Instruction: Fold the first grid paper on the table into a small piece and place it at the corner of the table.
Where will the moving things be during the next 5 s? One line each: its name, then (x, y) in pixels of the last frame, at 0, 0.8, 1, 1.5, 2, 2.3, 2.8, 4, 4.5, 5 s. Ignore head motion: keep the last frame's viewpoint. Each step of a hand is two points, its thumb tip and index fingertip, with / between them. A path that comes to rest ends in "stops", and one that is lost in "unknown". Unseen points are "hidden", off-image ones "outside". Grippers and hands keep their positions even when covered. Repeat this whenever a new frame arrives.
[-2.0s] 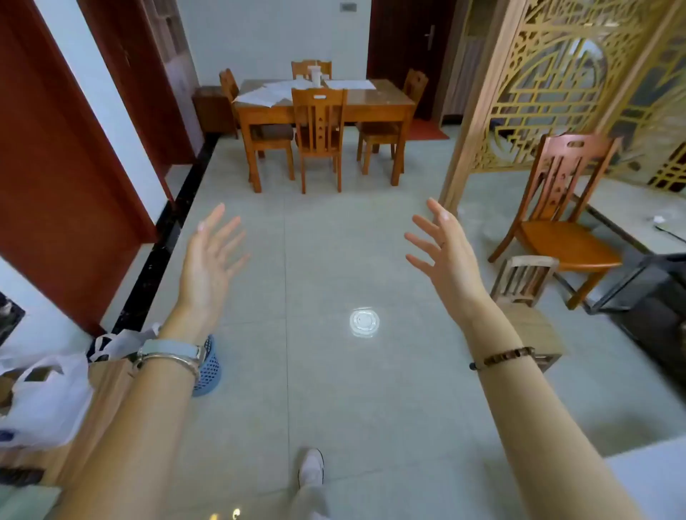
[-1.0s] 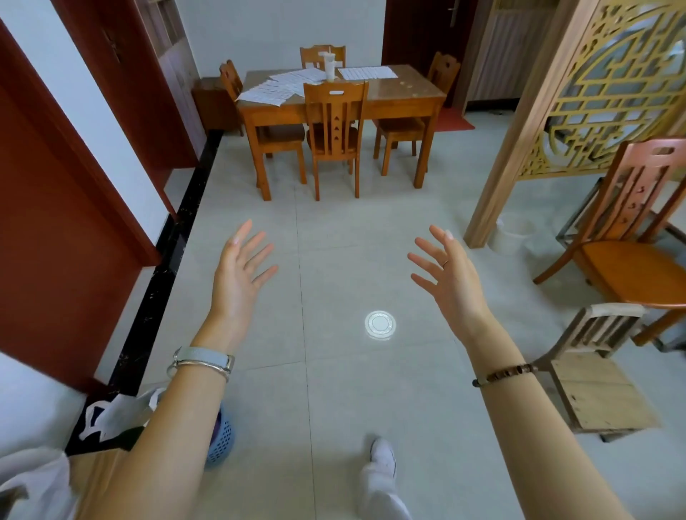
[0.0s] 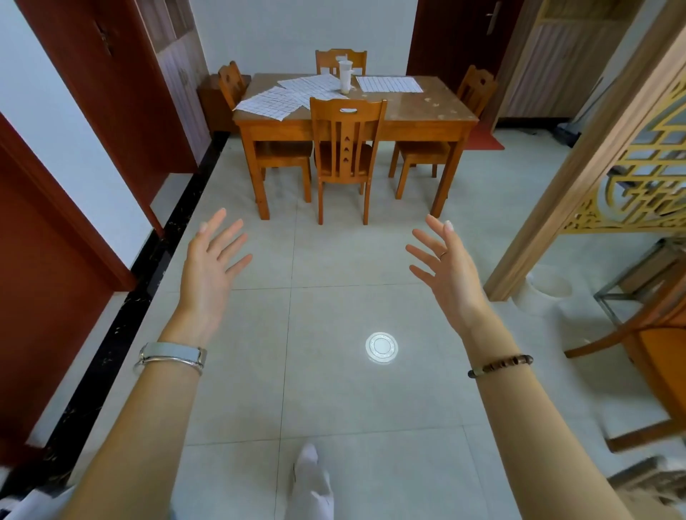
left hand: (205, 223)/(224, 210) (214, 110)/(227, 107) (215, 107)/(228, 105) (228, 95)/(234, 93) (231, 77)/(239, 78) (233, 72)/(239, 73) (224, 54)/(231, 56) (247, 45)/(252, 46) (273, 50)/(278, 53) (296, 61)/(298, 64)
right hand: (445, 223)/(427, 216) (360, 114)/(357, 118) (349, 104)/(347, 109) (334, 82)/(330, 85) (327, 71)/(322, 75) (319, 65)/(315, 68) (298, 42)/(295, 45) (305, 37)/(302, 40) (328, 45)/(325, 49) (342, 52)/(339, 56)

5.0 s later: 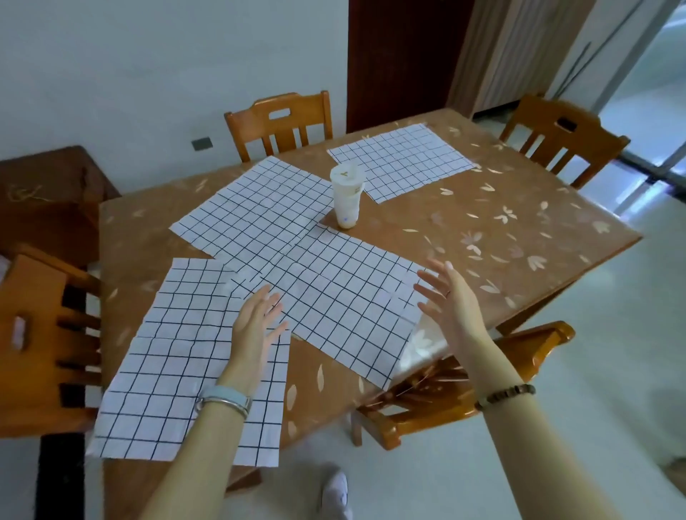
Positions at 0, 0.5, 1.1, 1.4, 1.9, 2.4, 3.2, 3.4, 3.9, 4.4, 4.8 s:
white grid-patterned paper sheet: (343, 295) (343, 295) (343, 295) (343, 295) (343, 295) (343, 289) (336, 287) (333, 288) (331, 295) (315, 283) (310, 288)
left hand: (268, 295)/(271, 286) (282, 293)/(283, 288) (335, 292)/(330, 285) (361, 338)/(355, 318) (377, 373)/(365, 344) (362, 357)/(363, 353) (321, 350)/(322, 352) (314, 348)/(313, 349) (305, 345)/(298, 335) (260, 305)/(265, 310) (246, 298)/(245, 294)
right hand: (445, 261)/(424, 260) (437, 251)/(421, 253) (423, 240)/(422, 236) (421, 262)/(421, 251) (424, 278)/(423, 264) (428, 268)/(421, 263) (421, 266)/(428, 259) (411, 255)/(426, 254) (378, 247)/(393, 243) (343, 222)/(350, 222) (326, 223)/(329, 225)

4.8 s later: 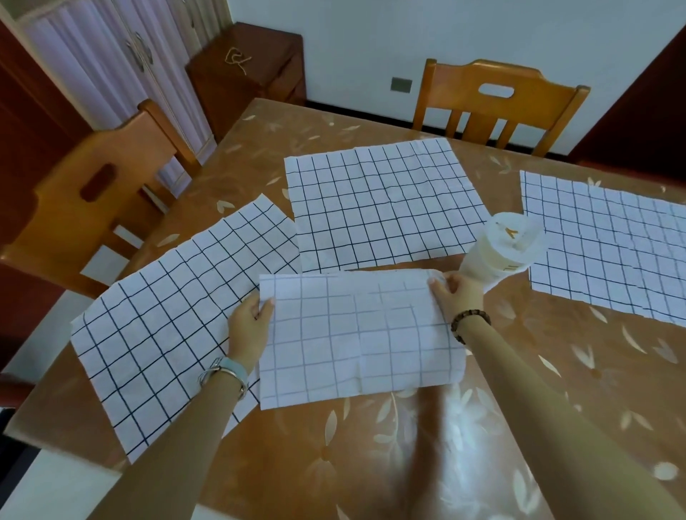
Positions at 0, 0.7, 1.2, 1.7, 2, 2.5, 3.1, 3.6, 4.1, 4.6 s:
white grid-patterned paper sheet: (357, 335) (352, 332) (355, 336) (362, 374) (364, 386) stops
left hand: (272, 300)/(277, 293) (272, 301)/(263, 294) (273, 360)/(256, 343) (267, 395)/(257, 376) (267, 406)/(255, 386) (322, 385)/(331, 357) (348, 400)/(335, 355) (357, 371)/(349, 333) (323, 360)/(304, 323) (266, 418)/(255, 387)
right hand: (432, 278)/(436, 282) (423, 279)/(435, 279) (442, 344)/(456, 337) (462, 401)/(476, 392) (461, 414)/(477, 407) (416, 384)/(411, 360) (385, 390)/(396, 353) (376, 369)/(378, 334) (398, 358)/(411, 325) (356, 452)/(361, 408)

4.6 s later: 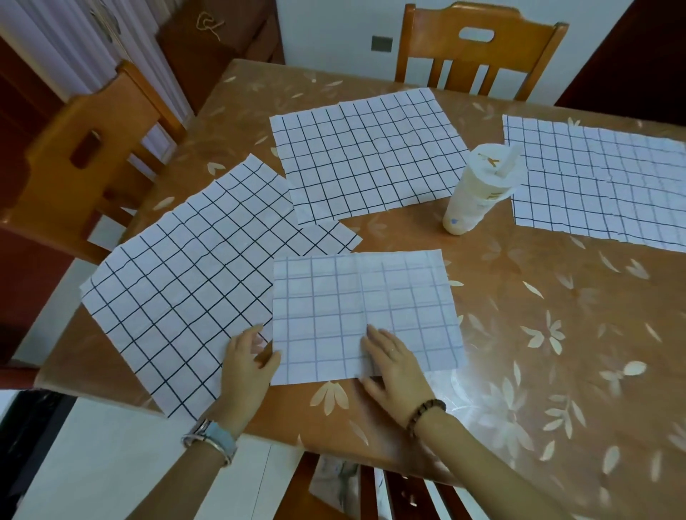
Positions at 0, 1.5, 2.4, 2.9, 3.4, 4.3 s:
white grid-patterned paper sheet: (364, 313) (322, 337) (315, 338) (345, 277) (374, 286) (365, 331)
left hand: (277, 352)/(263, 326) (262, 368)/(275, 354) (255, 343)/(256, 346) (259, 247)/(254, 232) (305, 322)/(301, 305) (354, 354)/(354, 316)
right hand: (361, 372)/(363, 337) (378, 289)/(388, 285) (361, 298)/(383, 302) (411, 229)/(410, 236) (438, 324)/(445, 323) (378, 345)/(377, 312)

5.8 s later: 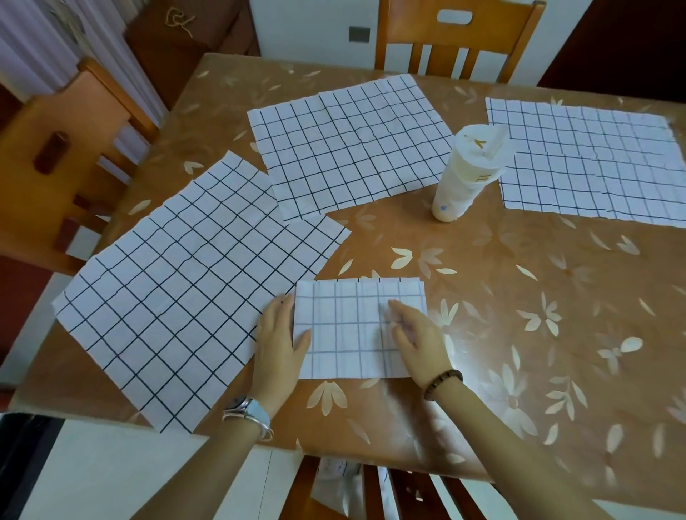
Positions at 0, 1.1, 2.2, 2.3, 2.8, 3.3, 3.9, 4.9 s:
white grid-patterned paper sheet: (358, 327) (364, 326) (390, 335) (390, 335) (380, 334) (384, 333) (388, 335) (394, 328)
left hand: (308, 328)/(291, 292) (312, 356)/(306, 331) (376, 375)/(374, 319) (376, 377)/(372, 319) (378, 346)/(357, 302) (371, 368)/(351, 318) (349, 329)/(340, 312) (384, 318)/(388, 306)
right hand: (397, 326)/(390, 303) (365, 340)/(361, 328) (415, 335)/(418, 316) (418, 336)/(420, 308) (388, 331)/(393, 302) (400, 367)/(403, 330) (426, 350)/(425, 328) (423, 321)/(418, 334)

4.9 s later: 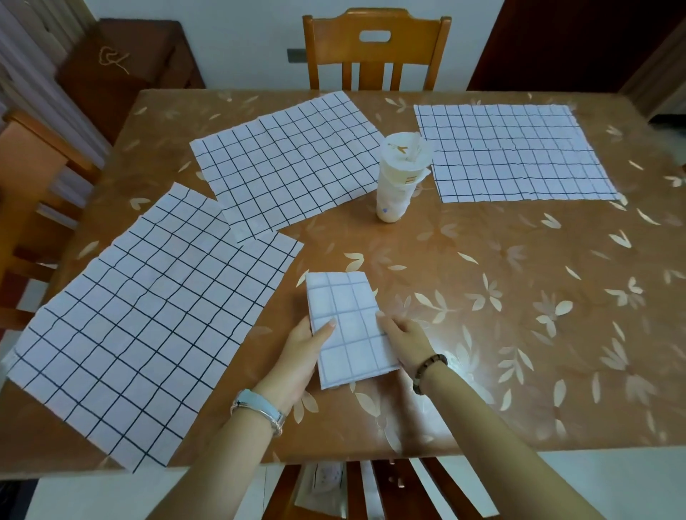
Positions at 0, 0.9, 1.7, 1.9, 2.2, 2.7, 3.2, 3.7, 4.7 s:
white grid-patterned paper sheet: (349, 327) (420, 322) outside outside outside outside outside outside outside
left hand: (337, 319)/(341, 306) (388, 301)/(393, 297) (660, 418)/(650, 410) outside outside outside outside outside outside
right hand: (377, 315)/(373, 329) (458, 326)/(452, 315) outside outside outside outside outside outside outside

